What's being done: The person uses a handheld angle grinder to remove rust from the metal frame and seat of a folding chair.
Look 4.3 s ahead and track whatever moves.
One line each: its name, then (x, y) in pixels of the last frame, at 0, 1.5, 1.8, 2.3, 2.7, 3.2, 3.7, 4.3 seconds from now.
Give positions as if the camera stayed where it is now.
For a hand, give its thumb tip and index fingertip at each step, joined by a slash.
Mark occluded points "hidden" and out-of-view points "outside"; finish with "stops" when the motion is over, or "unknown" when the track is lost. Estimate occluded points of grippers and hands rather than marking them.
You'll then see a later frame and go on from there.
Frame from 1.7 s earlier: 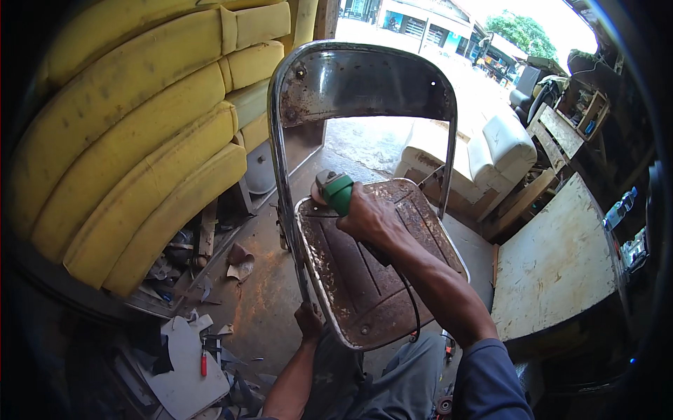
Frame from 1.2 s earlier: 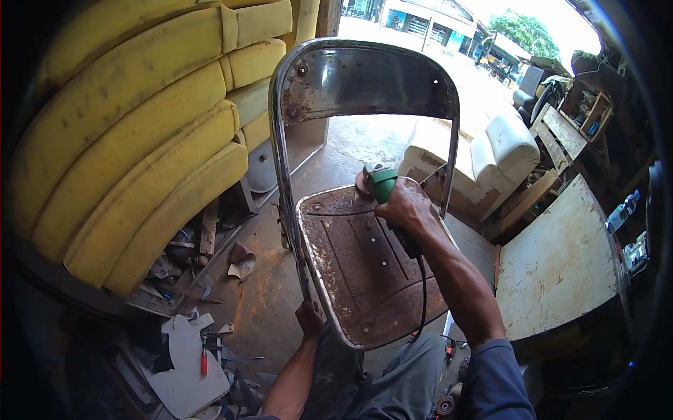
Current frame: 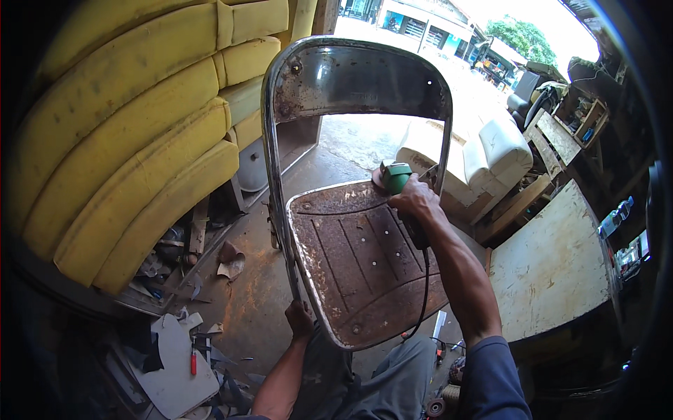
green angle grinder: (402, 189) (371, 188) (321, 195) (323, 215) (332, 229) (347, 259) (348, 255) (336, 239)
rusty metal folding chair: (361, 233) (356, 230) (365, 225) (364, 225) (366, 224) (367, 227) (370, 225) (371, 222)
right hand: (393, 202)/(416, 182) (363, 207)/(385, 183) (324, 217)/(339, 191) (322, 237)/(339, 207) (331, 251)/(347, 221) (347, 283)/(363, 249) (346, 282)/(362, 247) (331, 265)/(351, 231)

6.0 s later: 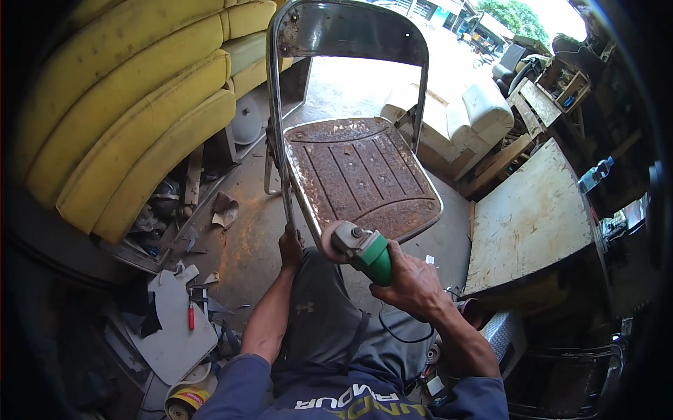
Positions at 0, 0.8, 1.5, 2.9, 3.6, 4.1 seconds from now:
green angle grinder: (379, 265) (381, 256) (395, 255) (412, 257) (426, 246) (440, 244)
right hand: (380, 285)/(390, 247) (380, 281)/(391, 243) (393, 278)/(405, 238) (408, 276)/(420, 240) (419, 269)/(434, 242) (432, 264)/(448, 240)

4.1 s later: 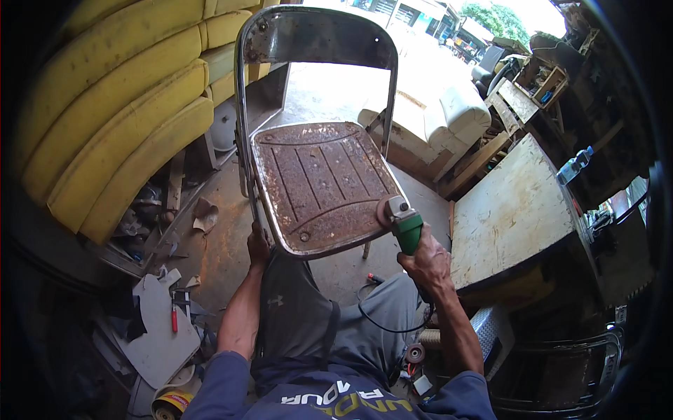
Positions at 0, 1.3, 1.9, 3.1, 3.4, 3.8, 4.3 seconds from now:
green angle grinder: (410, 237) (428, 228) (430, 239) (373, 166) (374, 163) (375, 167) (370, 180)
rusty metal folding chair: (322, 168) (315, 165) (318, 178) (321, 204) (321, 204) (326, 204) (319, 210)
left hand: (251, 221)/(265, 237) (247, 221)/(261, 237) (239, 225)/(254, 232) (233, 251)/(243, 267) (234, 251)/(245, 267) stops
right hand: (402, 258)/(418, 233) (425, 245)/(443, 221) (420, 256)/(437, 238) (362, 177)/(386, 167) (364, 177)/(388, 167) (363, 177)/(388, 165) (360, 189)/(386, 179)

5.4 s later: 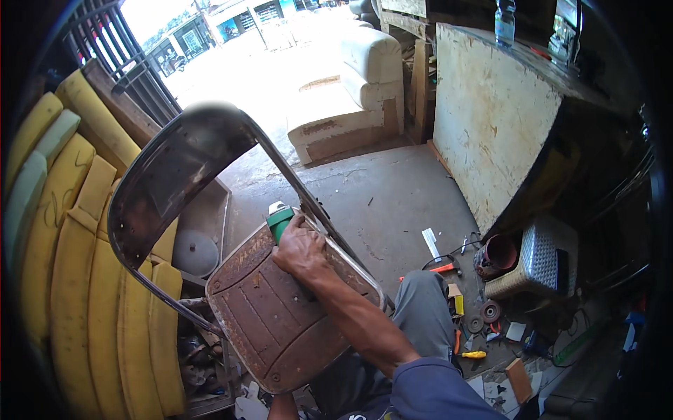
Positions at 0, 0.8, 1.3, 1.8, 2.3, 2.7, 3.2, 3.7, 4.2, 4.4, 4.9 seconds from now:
green angle grinder: (283, 226) (271, 220) (272, 220) (271, 223) (280, 221) (278, 226) (288, 228) (278, 238) (273, 239) (281, 238) (290, 247)
rusty metal folding chair: (276, 283) (256, 294) (256, 294) (254, 297) (256, 293) (252, 295) (256, 288) (252, 291) stops
left hand: (270, 338)/(277, 346) (277, 345)/(279, 354) (279, 347)/(279, 354) (279, 350)/(279, 356) (280, 350)/(278, 355) (279, 357)/(276, 360) (299, 370)/(287, 366) stops
right hand: (279, 248)/(307, 216) (270, 244)/(293, 215) (269, 242)/(295, 215) (272, 248)/(296, 219) (280, 249)/(302, 218) (280, 248)/(301, 225) (288, 252)/(302, 229) (283, 260)/(298, 234) (277, 267)/(297, 237) (284, 266)/(305, 234) (294, 277)/(313, 242)

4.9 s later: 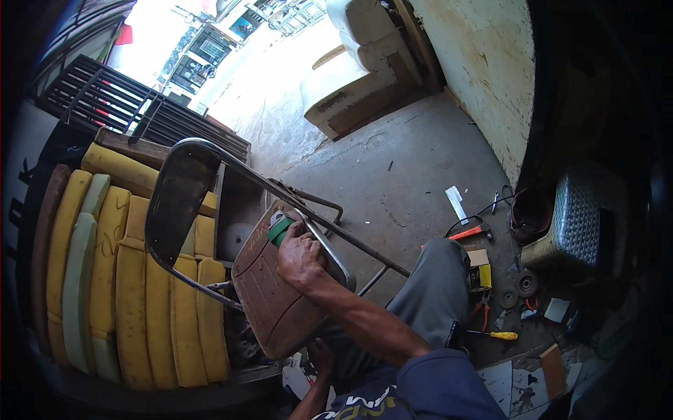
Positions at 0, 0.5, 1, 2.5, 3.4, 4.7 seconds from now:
green angle grinder: (282, 231) (286, 230) (263, 211) (303, 251) (351, 231) (366, 236)
right hand: (289, 257)/(304, 223) (290, 260)/(308, 223) (267, 223)/(281, 204) (312, 278)/(327, 238) (340, 253)/(354, 221) (353, 237)/(364, 240)

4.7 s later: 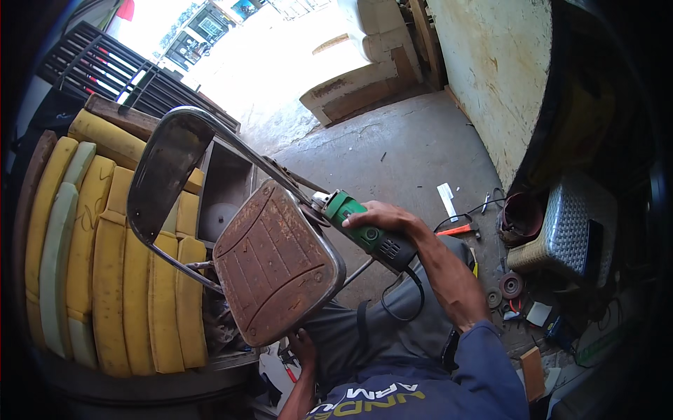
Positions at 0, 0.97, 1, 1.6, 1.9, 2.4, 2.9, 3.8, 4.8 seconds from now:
green angle grinder: (359, 224) (376, 244) (381, 252) (388, 264) (389, 266) (387, 262) (380, 280) (395, 280) (400, 304)
left hand: (301, 331)/(289, 322) (298, 331)/(289, 323) (298, 332)/(289, 324) (298, 331)/(291, 326) (299, 331)/(290, 325) (304, 333)/(293, 327) (306, 334)/(299, 329) (242, 343)/(250, 327) (254, 334)/(260, 326)
right hand: (346, 224)/(356, 229) (363, 251)/(366, 238) (371, 261)/(372, 246) (382, 276)/(380, 262) (382, 281)/(385, 254) (387, 278)/(396, 246) (384, 293)/(388, 257) (388, 302)/(396, 268) (387, 317)/(404, 290)

